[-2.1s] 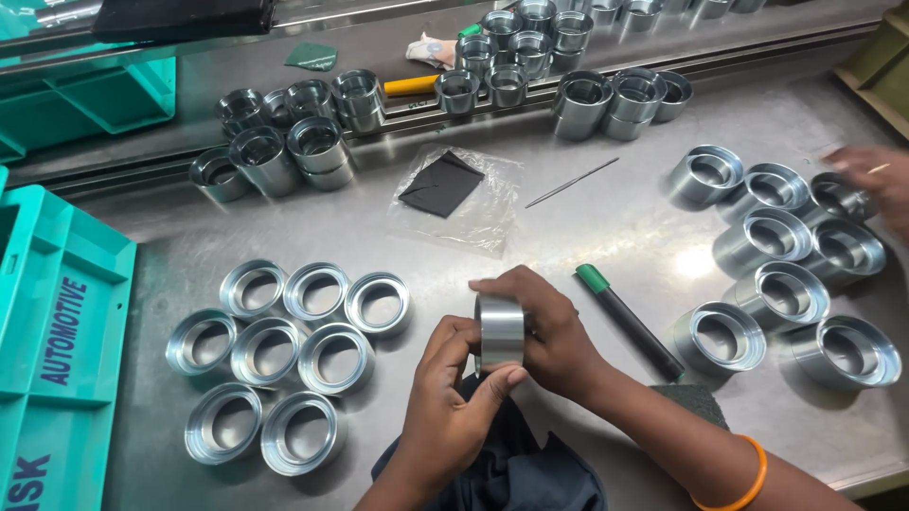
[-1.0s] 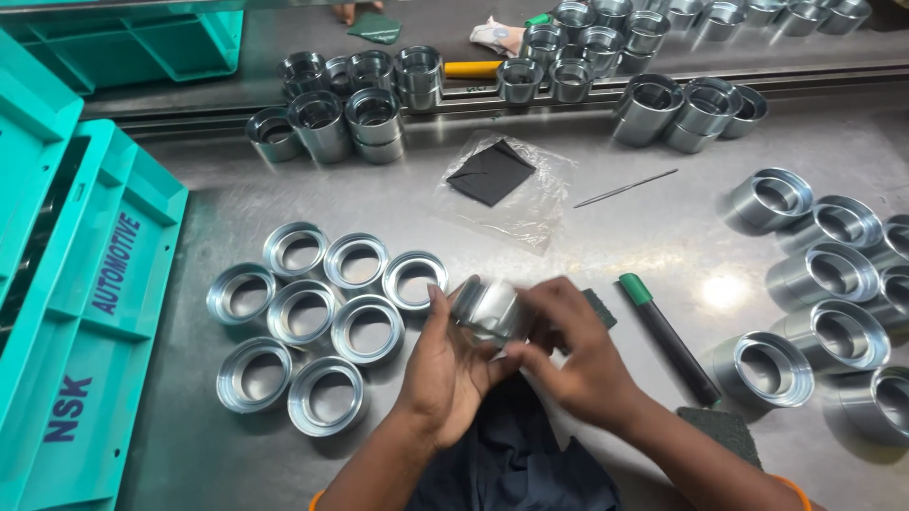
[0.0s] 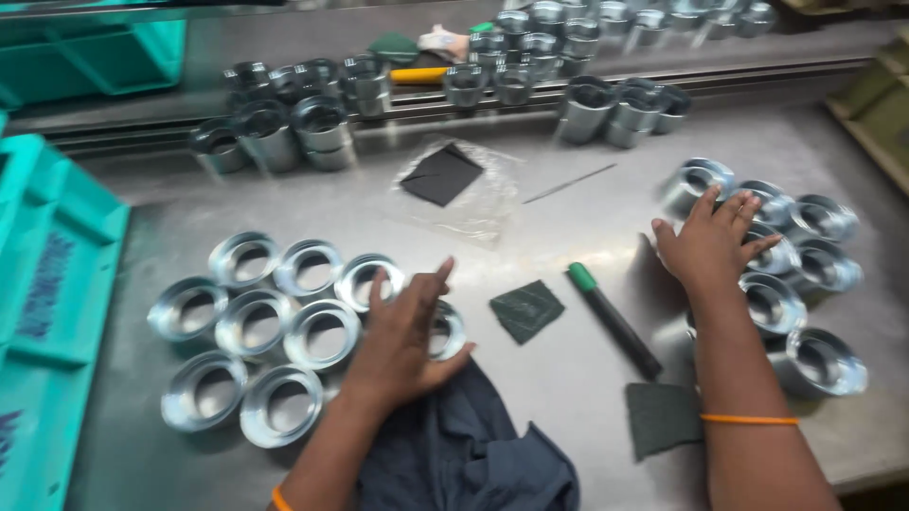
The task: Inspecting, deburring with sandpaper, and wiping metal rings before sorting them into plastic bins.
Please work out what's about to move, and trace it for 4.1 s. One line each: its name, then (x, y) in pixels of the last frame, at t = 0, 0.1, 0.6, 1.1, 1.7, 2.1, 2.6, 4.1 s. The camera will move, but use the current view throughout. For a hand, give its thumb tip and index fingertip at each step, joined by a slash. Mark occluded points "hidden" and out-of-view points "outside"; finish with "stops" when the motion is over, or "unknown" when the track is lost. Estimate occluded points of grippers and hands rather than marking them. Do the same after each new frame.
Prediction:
steel ring 1: (440, 331) (423, 322) (398, 303) (351, 290) (336, 311) stops
steel ring 2: (763, 203) (763, 203) (708, 210) (660, 222) (483, 302) (485, 291) (475, 289) (416, 303)
steel ring 3: (699, 185) (699, 185) (699, 185) (699, 185) (699, 185) (699, 185) (699, 185) (654, 173)
left hand: (469, 349)/(444, 255) (449, 338)/(438, 246) (424, 324)/(415, 286) (377, 300)/(365, 293) (504, 342)/(501, 327) (506, 343)/(496, 318) (479, 320)/(495, 316) (457, 323)/(434, 241)
right hand: (657, 221)/(719, 186) (664, 228)/(720, 192) (659, 233)/(692, 201) (622, 235)/(620, 205) (482, 299)/(466, 289) (491, 309)/(468, 293) (492, 295)/(472, 265) (607, 209)/(633, 164)

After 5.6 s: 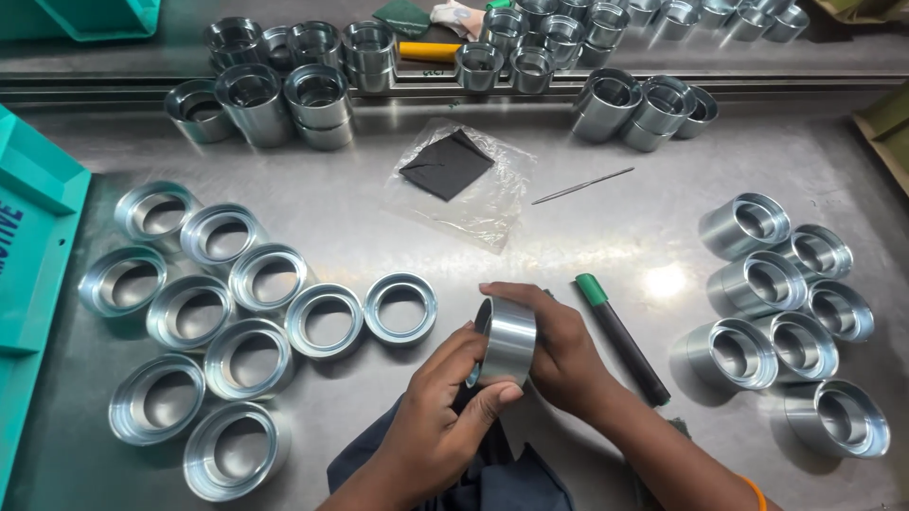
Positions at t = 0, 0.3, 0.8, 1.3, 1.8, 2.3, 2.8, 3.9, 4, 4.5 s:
steel ring 3: (503, 342) (502, 342) (472, 321) (452, 357) (522, 333) (437, 267) (422, 283) stops
steel ring 4: (757, 285) (757, 285) (757, 285) (757, 285) (754, 245) (685, 253) (530, 342) (516, 326) (502, 318) (475, 333)
left hand: (522, 392)/(514, 356) (518, 386)/(514, 361) (410, 309)/(462, 315) (384, 309)/(471, 303) (542, 341)/(514, 242) (468, 277)/(445, 240) (526, 347)/(537, 344) (490, 321)/(518, 321) (452, 304)/(489, 305) (409, 299)/(494, 302)
right hand: (496, 340)/(477, 305) (506, 338)/(479, 310) (506, 325)/(485, 303) (491, 394)/(472, 327) (706, 232)/(722, 226) (654, 266)/(639, 235) (550, 326)/(523, 291) (525, 323)/(512, 310) (529, 320)/(507, 309) (499, 399)/(486, 359)

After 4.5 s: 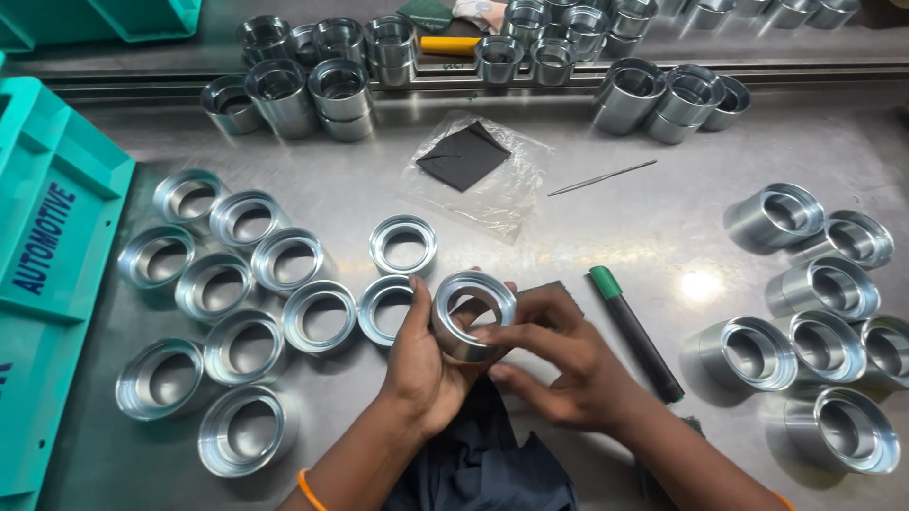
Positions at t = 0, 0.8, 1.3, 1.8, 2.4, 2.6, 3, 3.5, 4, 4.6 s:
steel ring 4: (473, 315) (463, 293) (415, 263) (412, 271) stops
steel ring 5: (824, 291) (824, 291) (809, 282) (547, 351) (552, 333) (555, 333) (551, 335) (506, 324) (483, 340) (491, 344)
left hand: (410, 281)/(496, 287) (495, 313)/(484, 252) (452, 288)/(437, 235) (542, 355)/(551, 348) (569, 390)/(556, 363) (569, 388)/(556, 365) (568, 385)/(555, 353) (453, 305)/(497, 313) (419, 296)/(475, 290) (445, 299)/(467, 271)
right hand: (494, 381)/(483, 341) (581, 267)/(592, 271) (748, 278)/(772, 239) (548, 322)/(527, 283) (544, 336)/(522, 312) (546, 333)/(520, 298) (542, 341)/(518, 315) (531, 325)/(509, 322) (506, 396)/(499, 341) (542, 455)/(474, 391)

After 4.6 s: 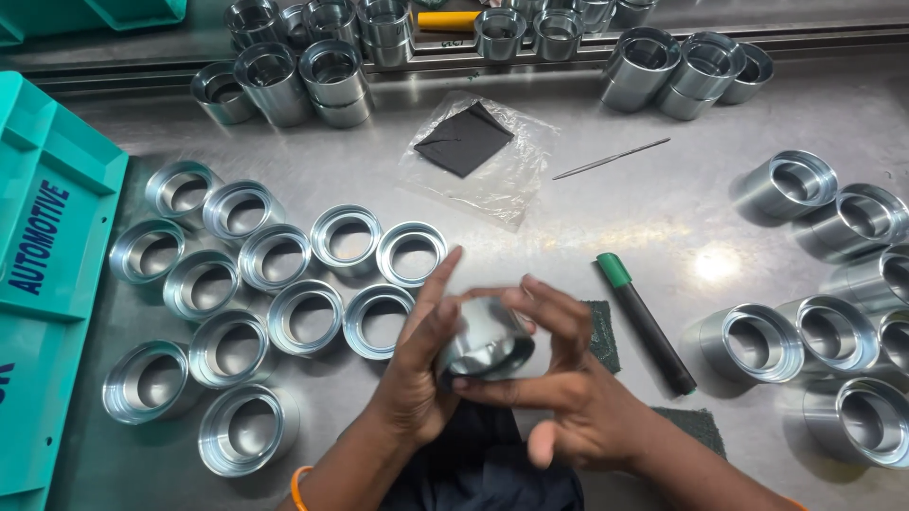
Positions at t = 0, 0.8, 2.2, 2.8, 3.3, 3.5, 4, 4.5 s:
steel ring 1: (305, 318) (305, 318) (213, 344) outside outside stops
steel ring 2: (379, 322) (370, 315) (162, 336) outside outside outside stops
steel ring 4: (412, 255) (412, 255) (422, 259) (433, 260) (460, 210) (146, 156) outside outside
steel ring 5: (486, 338) (446, 273) (416, 240) (430, 239) (479, 183) (164, 120) outside outside
steel ring 13: (241, 429) (241, 429) (241, 429) (241, 429) (241, 429) (241, 429) (261, 404) (275, 386)
left hand: (440, 290)/(466, 258) (420, 346)/(389, 333) (207, 390)/(225, 368) outside outside outside outside (306, 398)/(266, 387)
right hand: (538, 452)/(471, 383) (437, 317)/(454, 298) (407, 294)/(423, 267) (420, 299)/(437, 268) (470, 225)/(482, 212) (206, 213)/(180, 116) outside (332, 239)/(315, 197)

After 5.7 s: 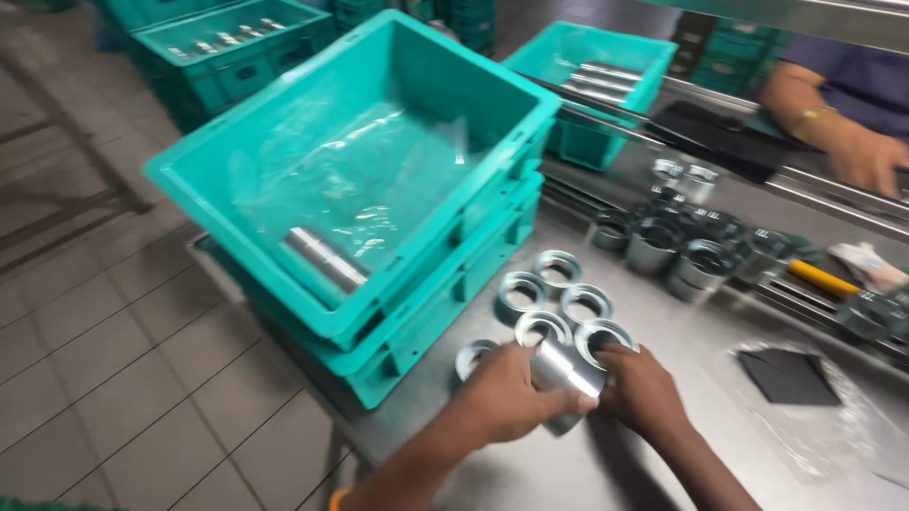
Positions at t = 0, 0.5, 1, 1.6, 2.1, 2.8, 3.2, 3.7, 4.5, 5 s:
steel ring 3: (606, 345) (637, 364) (468, 290) (225, 183) stops
steel ring 7: (585, 305) (585, 305) (585, 305) (585, 305) (585, 305) (585, 305) (585, 309) (592, 330) (524, 274) (372, 234)
steel ring 8: (599, 362) (621, 380) (465, 305) (243, 199) stops
steel ring 9: (521, 295) (521, 295) (521, 295) (521, 295) (521, 295) (521, 295) (521, 289) (474, 258) (404, 256) (404, 256)
steel ring 10: (543, 331) (543, 331) (543, 331) (543, 331) (543, 331) (592, 299) (595, 291) (603, 312) (555, 245) (355, 221)
steel ring 11: (579, 383) (319, 214) (268, 221) (268, 221) (268, 221) (268, 221) (268, 221) hidden hidden hidden
steel ring 12: (477, 361) (477, 361) (477, 361) (477, 361) (465, 354) (513, 299) (523, 276) (438, 236) (376, 236) (376, 236)
steel ring 13: (551, 363) (299, 203) (253, 209) (253, 209) (253, 209) (253, 209) (253, 209) hidden hidden hidden
left hand: (580, 397)/(551, 380) (331, 188)/(303, 186) (416, 278)/(375, 260) (412, 312)/(378, 295) (453, 341)/(435, 323) (529, 327)/(524, 319) (536, 309)/(534, 302) (488, 297)/(435, 283) (359, 239)/(344, 238) (308, 247)/(289, 181)
right hand: (597, 387)/(596, 363) (601, 401)/(617, 387) unknown

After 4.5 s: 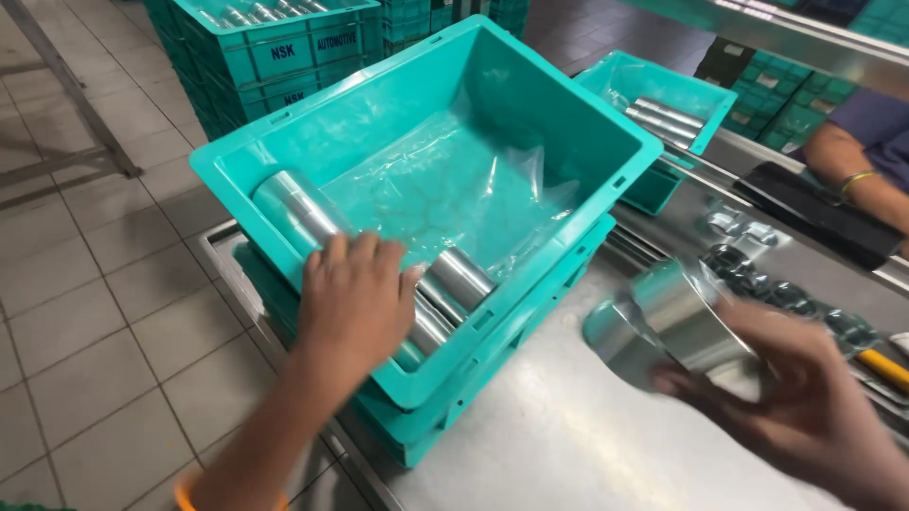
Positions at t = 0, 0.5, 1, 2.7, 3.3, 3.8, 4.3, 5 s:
steel ring 7: (635, 338) (438, 262) (418, 230) hidden hidden hidden hidden hidden
steel ring 10: (692, 315) (420, 245) (397, 212) hidden hidden hidden hidden hidden
left hand: (431, 270)/(408, 264) (373, 274)/(364, 198) (372, 260)/(371, 193) unknown
right hand: (659, 386)/(659, 334) (404, 261)/(382, 236) (591, 325)/(602, 307) outside outside outside outside outside

